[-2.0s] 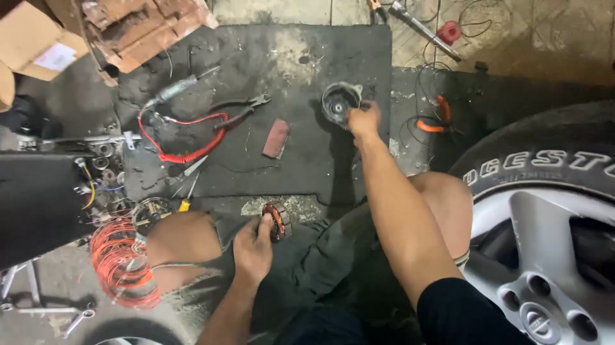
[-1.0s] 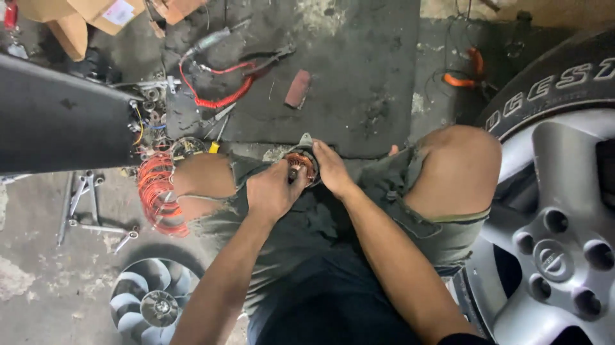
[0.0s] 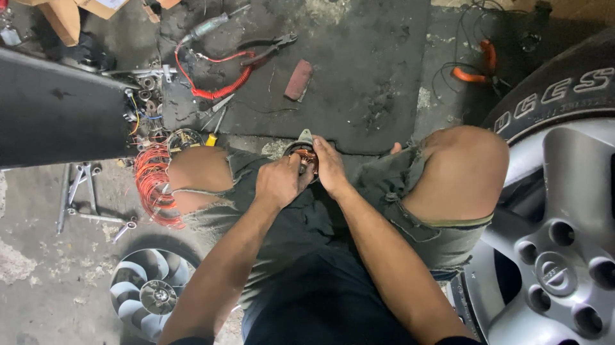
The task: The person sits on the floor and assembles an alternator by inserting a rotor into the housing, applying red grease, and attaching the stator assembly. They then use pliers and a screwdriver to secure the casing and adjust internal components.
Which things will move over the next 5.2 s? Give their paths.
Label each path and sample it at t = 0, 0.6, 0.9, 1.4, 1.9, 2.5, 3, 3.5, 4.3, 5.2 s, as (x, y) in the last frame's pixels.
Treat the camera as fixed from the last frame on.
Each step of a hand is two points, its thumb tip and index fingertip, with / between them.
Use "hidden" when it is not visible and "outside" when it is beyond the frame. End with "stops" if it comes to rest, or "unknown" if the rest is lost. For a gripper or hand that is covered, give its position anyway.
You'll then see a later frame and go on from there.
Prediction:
copper-wound rotor: (304, 161) (300, 159) (298, 159) (297, 160) (298, 162) (292, 166) (294, 166) (279, 175) (298, 167) (299, 168)
left hand: (310, 170)/(294, 171) (303, 159)/(288, 169) (306, 161)/(288, 171) (303, 163)/(287, 171) (299, 156)/(282, 164) (281, 155)/(278, 168) (285, 158)/(280, 172) (266, 162)/(268, 184) (291, 161)/(285, 171) (295, 162)/(286, 169)
right hand: (316, 142)/(305, 138) (316, 138)/(301, 138) (317, 139)/(302, 136) (314, 137)/(300, 138) (301, 136)/(297, 136) (298, 142)/(291, 141) (303, 142)/(291, 141) (306, 138)/(290, 142) (305, 139)/(288, 151) (300, 144)/(288, 148)

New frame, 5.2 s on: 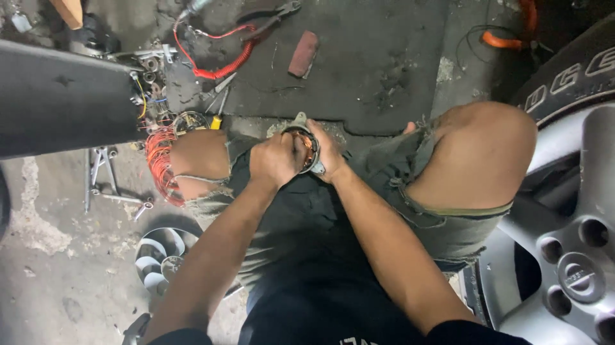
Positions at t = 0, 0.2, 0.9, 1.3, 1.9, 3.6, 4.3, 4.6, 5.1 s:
round metal motor housing: (303, 148) (303, 146) (303, 142) (306, 141) (313, 99) (357, 11) (354, 6) (352, 8) outside
copper-wound rotor: (302, 149) (303, 147) (304, 144) (301, 144) (314, 101) (358, 10) (354, 5) (353, 8) outside
grimy bottle with red nozzle: hidden hidden hidden hidden hidden outside outside outside (265, 64)
left hand: (297, 142)/(287, 150) (299, 141)/(289, 148) (304, 135)/(289, 148) (285, 161)/(306, 153) (271, 134)/(277, 128) outside unknown
right hand: (303, 122)/(292, 126) (308, 122)/(293, 128) (300, 116)/(298, 121) (307, 115)/(297, 122) (317, 80)/(319, 79) outside outside outside outside

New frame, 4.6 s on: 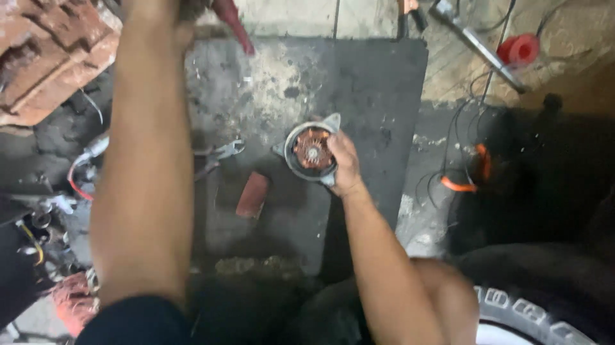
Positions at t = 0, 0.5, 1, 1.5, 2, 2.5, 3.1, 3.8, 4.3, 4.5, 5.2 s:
round metal motor housing: (312, 150) (311, 154) outside outside outside outside outside outside outside outside (280, 328)
copper-wound rotor: (313, 150) (310, 153) outside outside outside outside outside outside outside outside (282, 326)
grimy bottle with red nozzle: (213, 153) (203, 273) outside outside outside outside outside outside (221, 270) (249, 182) (294, 58)
right hand: (328, 135)/(313, 125) (330, 138)/(314, 142) (339, 327)/(295, 308) outside outside/(280, 343) outside/(283, 323) outside outside/(282, 339) outside/(279, 337) outside/(282, 326) (317, 299)/(290, 285)

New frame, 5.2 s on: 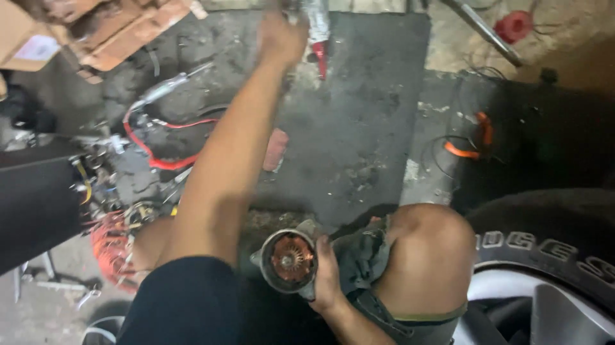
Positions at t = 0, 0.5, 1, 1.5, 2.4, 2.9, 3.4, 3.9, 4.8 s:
round metal motor housing: (289, 260) (301, 258) (303, 263) (300, 265) (292, 258) (285, 260) (283, 275) (305, 281) (316, 288)
copper-wound rotor: (291, 259) (300, 257) (302, 262) (300, 264) (293, 256) (286, 259) (283, 274) (305, 281) (315, 287)
grimy bottle with red nozzle: (315, 21) (317, 50) stops
round brush end cover with wire connector: (145, 209) (145, 209) (145, 209) (145, 209) (127, 215) (129, 219) outside outside outside
left hand: (302, 23)/(291, 10) (129, 310)/(125, 318) (126, 344)/(154, 312) (151, 203)/(138, 191) (138, 216)/(124, 221) (140, 223)/(134, 221) outside outside/(182, 334) outside/(207, 318)
right hand: (324, 235)/(300, 226) (341, 232)/(309, 223) (336, 249)/(306, 229) (336, 246)/(302, 233) (323, 236)/(294, 227) (316, 235)/(285, 230) (317, 252)/(276, 245) (350, 260)/(292, 250) (360, 267)/(323, 262)

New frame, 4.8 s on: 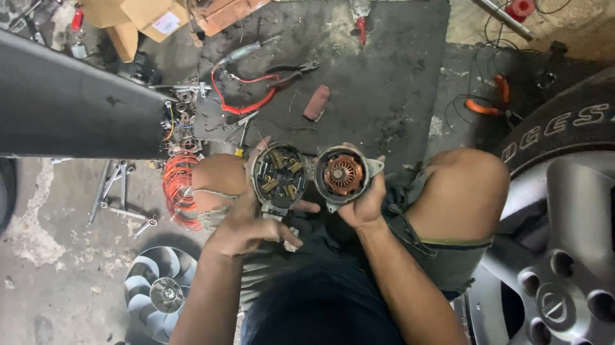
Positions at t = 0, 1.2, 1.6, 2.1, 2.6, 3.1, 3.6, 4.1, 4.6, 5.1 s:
round metal motor housing: (344, 175) (366, 186) (370, 183) (380, 182) (403, 179) (385, 189) (343, 198) (323, 191) (317, 195) (319, 200)
copper-wound rotor: (343, 174) (365, 186) (368, 183) (378, 182) (401, 179) (374, 190) hidden hidden hidden hidden
round brush end cover with wire connector: (281, 176) (314, 190) (320, 182) (311, 184) (306, 192) (303, 198) (300, 211) (298, 208) (293, 214) (293, 222)
left hand: (273, 234)/(265, 144) (315, 248)/(292, 160) (316, 237)/(290, 155) (300, 242)/(276, 160) (302, 245)/(283, 166) (298, 258)/(298, 163) (310, 262)/(310, 166) (307, 250)/(314, 162) (305, 252)/(310, 166) (304, 255)/(309, 174)
right hand: (381, 154)/(351, 152) (419, 169)/(374, 146) (416, 171)/(369, 148) (425, 173)/(378, 146) (453, 175)/(408, 142) (410, 184)/(394, 150) (341, 185)/(338, 152) (323, 165)/(324, 148) (312, 166)/(319, 154) (300, 178)/(315, 162)

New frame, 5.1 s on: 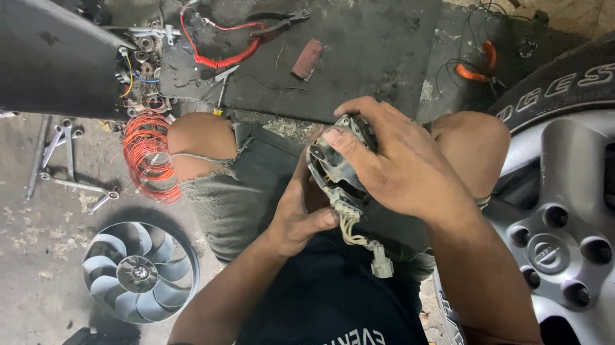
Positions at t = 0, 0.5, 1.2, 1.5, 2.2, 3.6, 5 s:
round metal motor housing: (346, 156) (342, 157) (326, 170) (345, 166) (353, 148) (306, 182) (316, 183)
round brush end cover with wire connector: (326, 179) (325, 183) (299, 179) (311, 177) (336, 174) (330, 193) (324, 157)
left hand: (338, 216)/(325, 130) (336, 224)/(318, 127) (324, 215)/(328, 157) (344, 212)/(331, 127) (345, 194)/(316, 128) (297, 220)/(340, 161) (314, 210)/(304, 138)
right hand: (332, 129)/(336, 115) (325, 147)/(336, 118) (341, 170)/(338, 133) (370, 147)/(337, 119) (376, 141)/(323, 133) (332, 161)/(295, 174) (322, 201)/(310, 159)

